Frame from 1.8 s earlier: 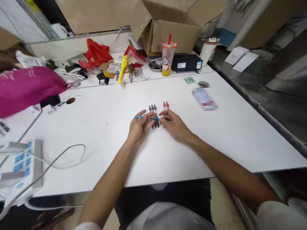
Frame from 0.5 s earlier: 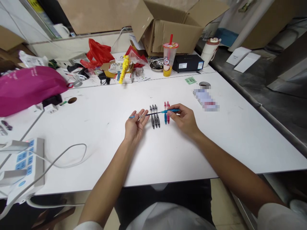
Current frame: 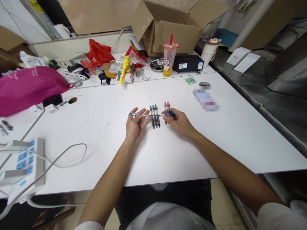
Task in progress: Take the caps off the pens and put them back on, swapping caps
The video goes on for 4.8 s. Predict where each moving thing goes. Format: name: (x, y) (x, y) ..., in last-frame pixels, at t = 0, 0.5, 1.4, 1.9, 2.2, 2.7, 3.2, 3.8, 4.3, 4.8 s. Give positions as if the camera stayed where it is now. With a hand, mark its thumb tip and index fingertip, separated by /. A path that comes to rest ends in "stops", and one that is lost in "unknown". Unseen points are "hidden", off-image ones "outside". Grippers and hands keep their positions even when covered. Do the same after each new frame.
clear pen barrel with blue clicker: (138, 115) (138, 115) (135, 111) (135, 111) (136, 111) (145, 115) (140, 113) (143, 114) (146, 115) (146, 114)
blue pen grip cap: (171, 114) (172, 116) (178, 114) (179, 114) (179, 114) (175, 118) (174, 117) (169, 118) (164, 117) (164, 118)
left hand: (139, 113)/(137, 108) (140, 112)/(137, 110) (134, 109)/(133, 108) (134, 109)/(134, 110) (135, 109)/(134, 110) (148, 112)/(146, 115) (142, 110)/(141, 113) (146, 111)/(144, 113) (150, 112)/(148, 114) (149, 111)/(147, 114)
right hand: (163, 116)/(163, 115) (163, 115)/(163, 119) (167, 111)/(166, 116) (168, 111)/(166, 117) (168, 111)/(167, 117) (164, 114)/(164, 123) (164, 117)/(163, 115) (164, 120)/(160, 115) (163, 119)/(163, 119) (162, 119)/(163, 119)

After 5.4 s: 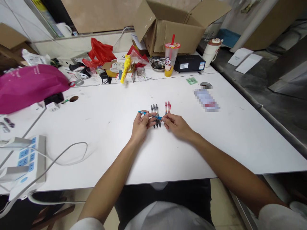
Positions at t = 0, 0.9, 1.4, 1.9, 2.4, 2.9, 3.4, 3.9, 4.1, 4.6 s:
clear pen barrel with blue clicker: (147, 114) (148, 116) (161, 106) (160, 110) stops
blue pen grip cap: (161, 119) (156, 128) (164, 116) (162, 118) (162, 121) stops
clear pen barrel with pink clicker: (166, 107) (166, 107) (166, 107) (166, 107) (166, 107) (165, 108) (164, 104) (148, 116) stops
blue pen grip cap: (167, 119) (167, 119) (167, 119) (167, 119) (167, 119) (165, 118) (169, 108) (161, 122) (163, 123) (164, 120)
left hand: (151, 111)/(148, 114) (149, 112)/(144, 107) (146, 111)/(148, 112) (147, 113)/(149, 116) (147, 113)/(149, 116) (147, 113)/(149, 116) (147, 112)/(150, 115) (148, 110)/(149, 110) (151, 111)/(151, 112) (148, 109)/(148, 112)
right hand: (162, 119)/(164, 125) (164, 117)/(163, 125) (161, 123)/(171, 130) (161, 122)/(166, 132) (168, 122)/(163, 106) (166, 123)/(160, 112) (171, 110)/(167, 108) (163, 122)/(167, 124) (162, 119)/(162, 129) (161, 121)/(158, 120)

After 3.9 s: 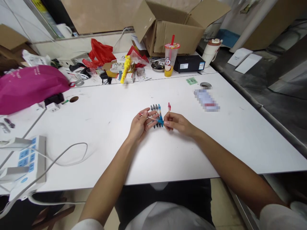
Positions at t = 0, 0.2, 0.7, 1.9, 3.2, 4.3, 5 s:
clear pen barrel with pink clicker: (148, 116) (150, 118) (149, 118) (145, 117) (136, 111) (140, 113) (149, 116)
blue pen grip cap: (161, 121) (163, 123) (164, 120) (164, 118) (176, 114) (175, 117) (166, 118)
left hand: (148, 110)/(149, 110) (151, 111)/(151, 112) (148, 109)/(148, 112) (141, 111)/(145, 113) (132, 107)/(136, 110) (137, 108)/(140, 111) (149, 110)/(149, 113)
right hand: (163, 122)/(167, 124) (162, 119)/(162, 129) (161, 121)/(159, 120) (162, 120)/(162, 117) (166, 113)/(166, 118) (165, 116)/(164, 117) (162, 120)/(162, 120)

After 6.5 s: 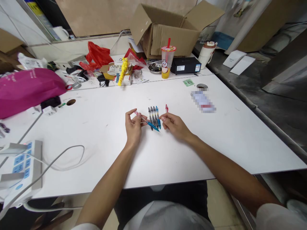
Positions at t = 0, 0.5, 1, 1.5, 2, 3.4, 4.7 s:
clear pen barrel with pink clicker: (142, 118) (145, 116) (160, 112) stops
blue pen grip cap: (153, 127) (153, 126) (162, 120) (162, 125) stops
clear pen barrel with red clicker: (167, 109) (167, 109) (167, 109) (166, 110) (145, 113) (144, 117) (137, 117)
red pen grip cap: (166, 123) (166, 123) (166, 123) (166, 119) (156, 120) (159, 121) (168, 115)
left hand: (141, 112)/(137, 111) (145, 113)/(140, 107) (146, 115)/(147, 115) (146, 116)/(147, 116) (145, 112)/(146, 111) (144, 114)/(146, 116) (136, 113)/(138, 115)
right hand: (162, 118)/(160, 122) (155, 131)/(165, 137) (159, 124)/(168, 133) (166, 121)/(171, 126) (159, 121)/(162, 121) (159, 122)/(159, 115) (163, 118)/(163, 115)

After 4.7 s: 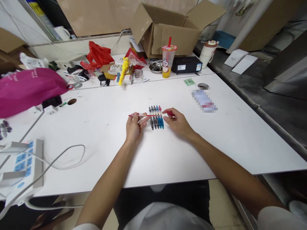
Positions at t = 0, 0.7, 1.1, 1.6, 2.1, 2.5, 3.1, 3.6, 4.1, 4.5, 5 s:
clear pen barrel with red clicker: (138, 116) (142, 115) (137, 113) (133, 113) (136, 114) (143, 115) (140, 114) (142, 115) (145, 116) stops
red pen grip cap: (169, 113) (169, 119) (173, 115) (176, 113) (175, 115) (169, 119) (170, 119) (168, 120) (161, 119) (160, 119) (159, 120)
left hand: (137, 112)/(138, 114) (142, 112)/(143, 115) (137, 110)/(138, 113) (131, 110)/(133, 113) (135, 110)/(137, 113) (143, 111)/(143, 115) (140, 110)/(140, 114) (143, 111)/(143, 115) (147, 112)/(146, 116) stops
right hand: (164, 117)/(163, 114) (161, 119)/(160, 118) (164, 115)/(164, 116) (167, 114)/(166, 114) (165, 116)/(164, 115) (159, 122)/(159, 117) (163, 120)/(160, 117) (163, 121)/(157, 118) (160, 122)/(159, 118) (160, 121)/(160, 120) (160, 121)/(161, 125)

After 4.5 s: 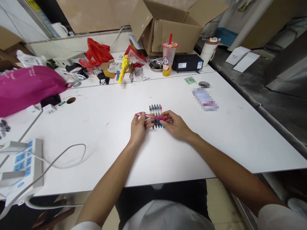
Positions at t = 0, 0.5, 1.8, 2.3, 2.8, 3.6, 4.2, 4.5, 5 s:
clear pen barrel with pink clicker: (161, 109) (161, 109) (161, 109) (161, 109) (161, 109) (161, 109) (163, 109) (158, 99) (146, 116)
blue pen grip cap: (163, 126) (163, 126) (163, 126) (163, 126) (163, 126) (163, 126) (166, 114) (166, 108) (159, 122)
clear pen barrel with red clicker: (144, 115) (145, 116) (148, 115) (150, 117) (167, 108) stops
red pen grip cap: (160, 118) (160, 120) (161, 123) (158, 130) (169, 116) (168, 121) stops
right hand: (161, 121)/(161, 120) (161, 120)/(162, 124) (160, 119)/(156, 127) (158, 127)/(162, 132) (167, 119)/(174, 126) (163, 129)/(160, 115) (166, 116)/(163, 114) (169, 113)/(166, 109) (160, 122)/(160, 131)

